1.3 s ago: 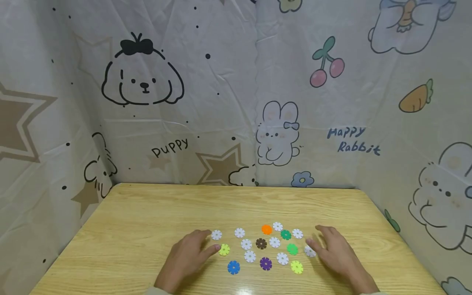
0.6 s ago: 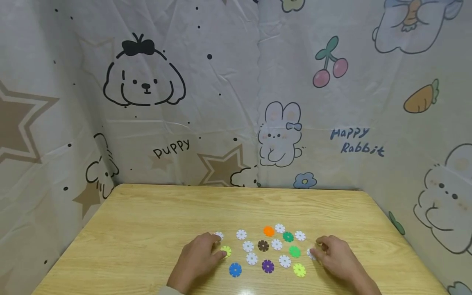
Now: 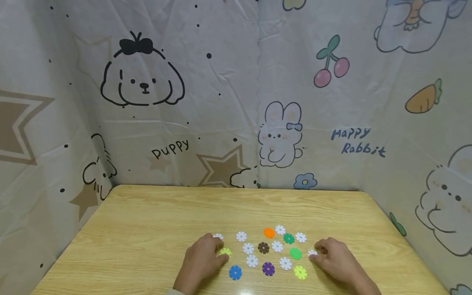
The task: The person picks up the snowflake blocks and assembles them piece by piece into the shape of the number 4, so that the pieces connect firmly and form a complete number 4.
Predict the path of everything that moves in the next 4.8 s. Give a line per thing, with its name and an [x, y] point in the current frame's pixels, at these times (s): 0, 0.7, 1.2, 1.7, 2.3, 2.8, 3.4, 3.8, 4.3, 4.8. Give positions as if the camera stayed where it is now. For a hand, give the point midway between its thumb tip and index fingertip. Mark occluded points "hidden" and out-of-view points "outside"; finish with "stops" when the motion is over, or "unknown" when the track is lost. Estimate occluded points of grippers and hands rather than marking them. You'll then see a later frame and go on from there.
yellow-green snowflake block: [226, 253] [225, 254] [224, 255] [224, 256] [225, 256] [228, 251] [232, 250] [236, 253] [240, 254] [244, 255]
white snowflake block: [313, 255] [313, 255] [313, 256] [315, 255] [315, 255] [308, 251] [296, 245] [292, 246] [283, 247] [273, 248]
left hand: [226, 249] [227, 252] [225, 252] [226, 255] [226, 257] [228, 251] [231, 251] [235, 253] [239, 254] [244, 255]
right hand: [309, 249] [309, 252] [310, 252] [310, 252] [310, 255] [303, 249] [293, 244] [290, 245] [281, 245] [272, 247]

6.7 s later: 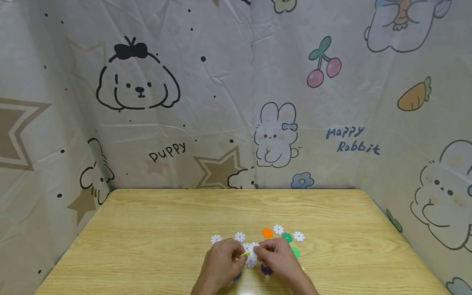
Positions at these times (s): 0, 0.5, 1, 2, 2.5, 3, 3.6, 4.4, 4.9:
yellow-green snowflake block: [245, 254] [245, 253] [245, 253] [240, 254] [236, 257] [229, 252] [218, 245] [213, 245] [214, 245]
white snowflake block: [254, 249] [253, 249] [253, 249] [249, 250] [246, 252] [239, 248] [228, 240] [223, 240] [223, 240]
left hand: [244, 254] [245, 253] [245, 253] [244, 249] [249, 251] [240, 246] [231, 239] [226, 238] [226, 238]
right hand: [254, 249] [255, 253] [254, 253] [251, 252] [246, 254] [245, 251] [237, 257] [231, 272] [233, 271]

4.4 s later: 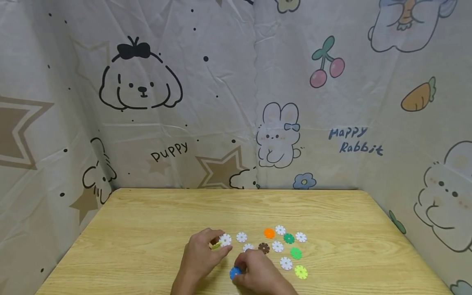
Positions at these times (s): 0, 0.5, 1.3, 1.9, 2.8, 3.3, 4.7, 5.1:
yellow-green snowflake block: [215, 245] [215, 245] [217, 247] [219, 249] [223, 255] stops
white snowflake block: [225, 240] [225, 240] [227, 242] [229, 245] [234, 252] stops
blue snowflake block: [235, 274] [237, 274] [241, 273] [245, 263] [248, 250] [246, 250] [244, 251] [242, 254]
left hand: [228, 238] [228, 238] [230, 239] [232, 243] [237, 250] [238, 252] [242, 249] [242, 252]
right hand: [233, 273] [235, 272] [239, 273] [243, 263] [245, 251] [244, 250] [243, 252] [241, 255]

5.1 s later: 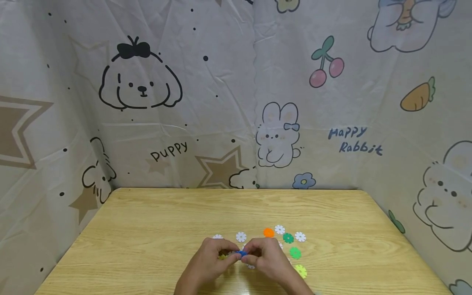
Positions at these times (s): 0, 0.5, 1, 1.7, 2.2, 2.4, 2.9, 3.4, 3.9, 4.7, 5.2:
white snowflake block: [251, 265] [251, 265] [251, 265] [251, 265] [251, 262] [252, 261] [253, 260] [256, 260] [256, 257] [251, 252] [249, 252]
right hand: [241, 255] [244, 250] [249, 254] [249, 260] [250, 260] [250, 261] [250, 260] [255, 261] [254, 255] [251, 251] [250, 251]

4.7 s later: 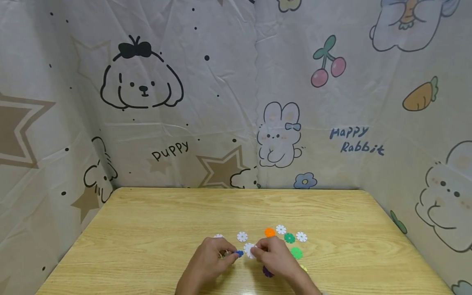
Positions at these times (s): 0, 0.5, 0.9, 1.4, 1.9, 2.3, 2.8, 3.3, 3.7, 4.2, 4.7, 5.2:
white snowflake block: [252, 252] [250, 252] [250, 252] [250, 252] [249, 252] [249, 251] [247, 250] [248, 251] [245, 252] [244, 254] stops
right hand: [252, 251] [252, 251] [252, 250] [252, 251] [253, 252] [253, 251] [250, 249] [250, 250] [249, 252] [247, 250] [258, 248] [262, 253]

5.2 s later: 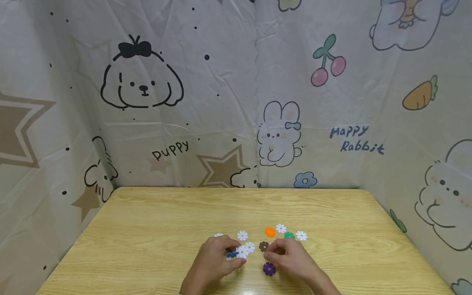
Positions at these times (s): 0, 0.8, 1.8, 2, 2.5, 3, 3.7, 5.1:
purple snowflake block: [269, 269] [268, 268] [271, 266] [271, 262] [265, 257] [258, 252] [253, 253] [249, 251]
right hand: [262, 252] [267, 266] [268, 265] [267, 262] [260, 257] [252, 252] [252, 254] [248, 252]

